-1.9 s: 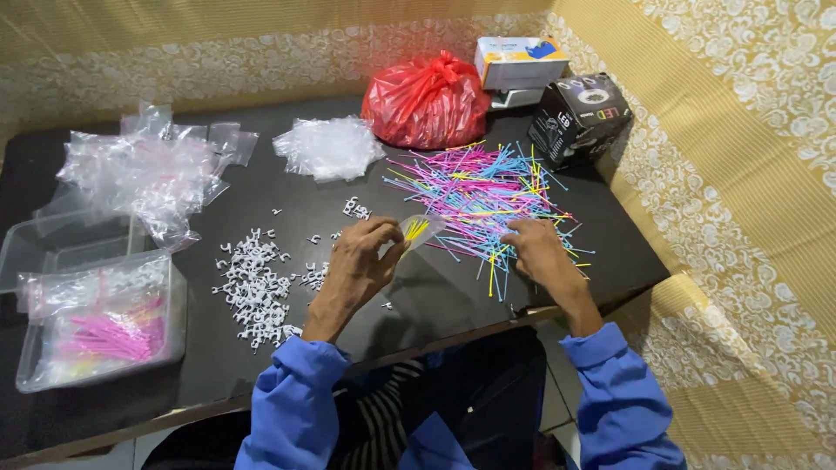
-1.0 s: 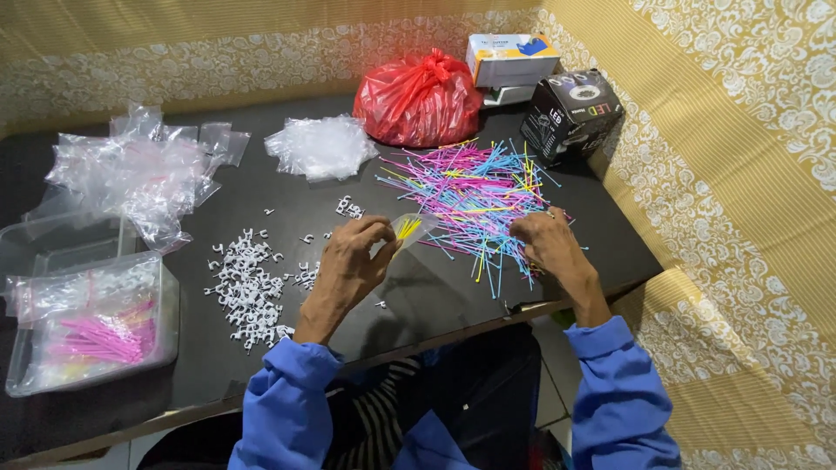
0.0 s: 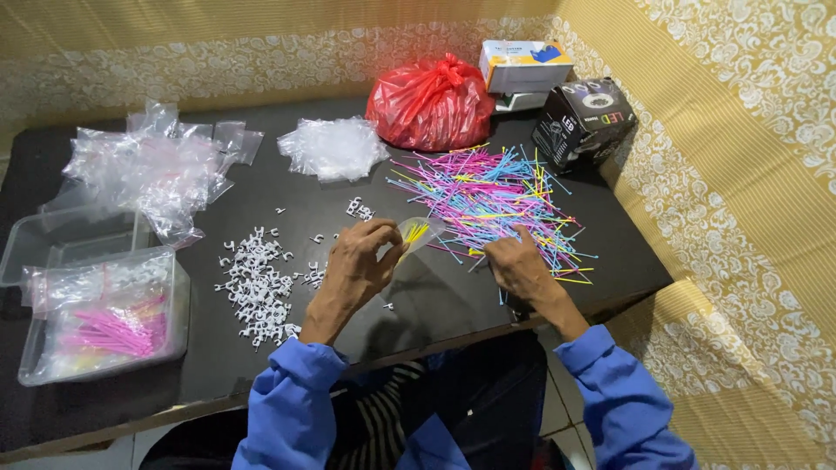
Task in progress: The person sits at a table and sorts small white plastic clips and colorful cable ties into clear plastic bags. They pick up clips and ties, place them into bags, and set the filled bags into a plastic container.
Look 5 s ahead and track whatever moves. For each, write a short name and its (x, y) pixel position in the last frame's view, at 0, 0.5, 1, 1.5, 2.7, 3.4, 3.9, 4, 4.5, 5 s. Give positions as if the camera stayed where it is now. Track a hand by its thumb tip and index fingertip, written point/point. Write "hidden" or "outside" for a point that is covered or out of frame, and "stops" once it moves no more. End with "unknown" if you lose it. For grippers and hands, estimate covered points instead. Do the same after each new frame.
clear plastic bag of yellow ties: (415, 235) (414, 236) (414, 236) (423, 240) (435, 254) (428, 240) (421, 244) (423, 247) (418, 252) (416, 248)
yellow cable tie: (482, 253) (470, 221) (419, 235) hidden hidden hidden hidden hidden hidden hidden
left hand: (404, 246)/(401, 249) (403, 247)/(399, 248) (403, 246)/(400, 248) (414, 253)/(410, 256) (416, 239)/(408, 237) (420, 235)/(419, 234) (412, 237)/(413, 238) (414, 239)/(416, 239) (409, 243)/(414, 242) (405, 242)/(409, 241)
right hand: (490, 257)/(488, 254) (479, 224)/(475, 222) (448, 225)/(447, 231) (439, 239)/(427, 232) (443, 232)/(447, 229) (517, 214)/(509, 207) (515, 208)/(510, 201) (513, 206)/(509, 200) (510, 213)/(503, 213) (522, 219)/(514, 217)

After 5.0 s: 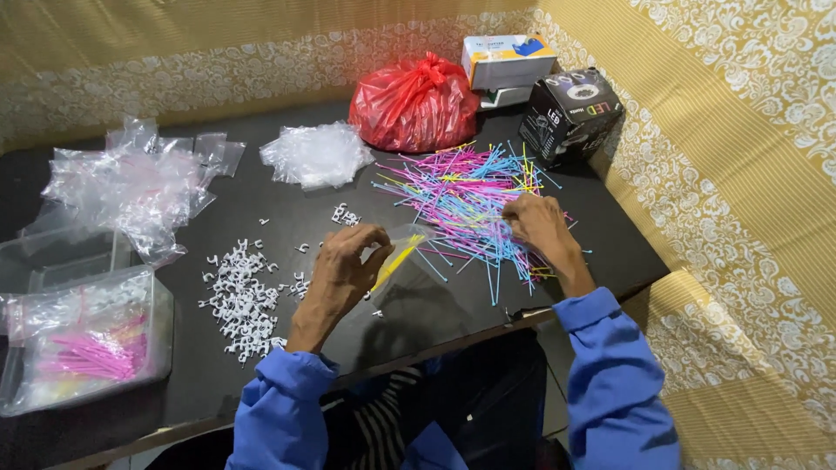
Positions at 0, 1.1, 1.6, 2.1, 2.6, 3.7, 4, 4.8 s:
yellow cable tie: hidden (461, 236) (482, 209) (482, 187) (415, 229) hidden hidden hidden
right hand: (511, 218)/(504, 216) (482, 236)/(480, 235) (486, 213)/(480, 209) (480, 194)/(476, 191) (436, 232)/(424, 226) (428, 246)/(416, 244) (422, 237)/(404, 232) (418, 269)/(406, 236)

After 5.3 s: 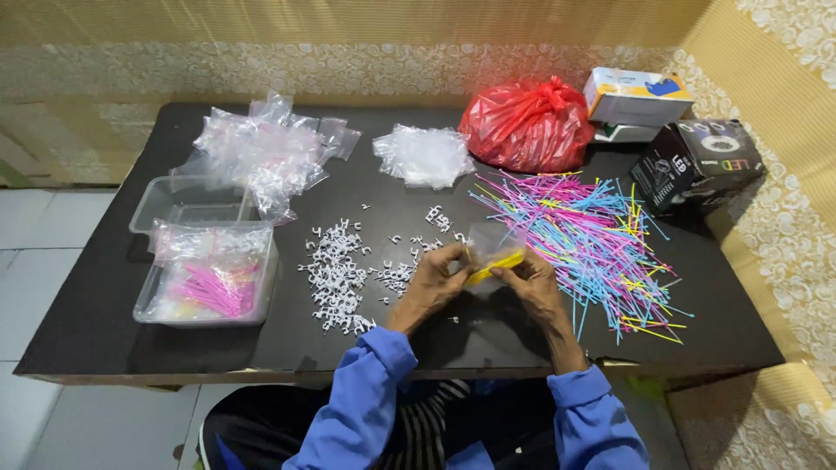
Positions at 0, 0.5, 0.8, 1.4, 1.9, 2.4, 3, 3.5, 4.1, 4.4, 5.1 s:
clear plastic bag of yellow ties: (494, 256) (486, 250) (477, 246) (459, 233) (463, 238) (462, 243) (452, 239) (450, 238) (451, 237) (446, 237) (433, 237)
left hand: (480, 269)/(474, 269) (473, 261)/(469, 263) (467, 252)/(462, 253) (463, 257)/(455, 244) (465, 264)/(459, 254) (462, 253)/(458, 248) (464, 239)/(464, 243) (458, 232)/(457, 246) (454, 230)/(457, 236) (449, 230)/(448, 237) (399, 241)/(393, 243)
right hand: (488, 270)/(493, 259) (483, 263)/(484, 258) (479, 263)/(479, 259) (469, 250)/(471, 249) (474, 248)/(478, 251) (479, 244)/(477, 240) (472, 244)/(466, 242) (473, 242)/(471, 239) (460, 257)/(462, 252) (460, 258)/(461, 253) (471, 247)/(471, 242)

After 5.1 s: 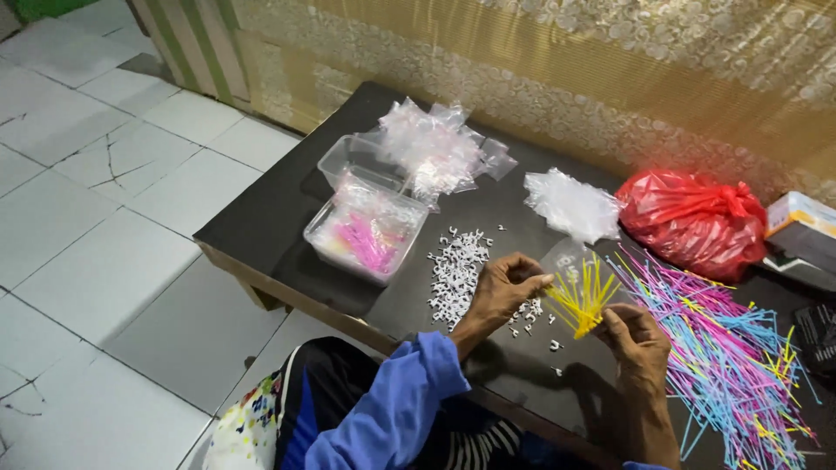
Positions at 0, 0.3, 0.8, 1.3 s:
clear plastic bag of yellow ties: (579, 289) (502, 263) (362, 233) (356, 228)
left hand: (552, 278)/(545, 277) (466, 257)/(460, 259) (330, 233)/(323, 236) (325, 234)/(315, 207)
right hand: (607, 316)/(608, 310) (538, 276)/(542, 268) (394, 236)/(407, 226) (357, 280)/(368, 250)

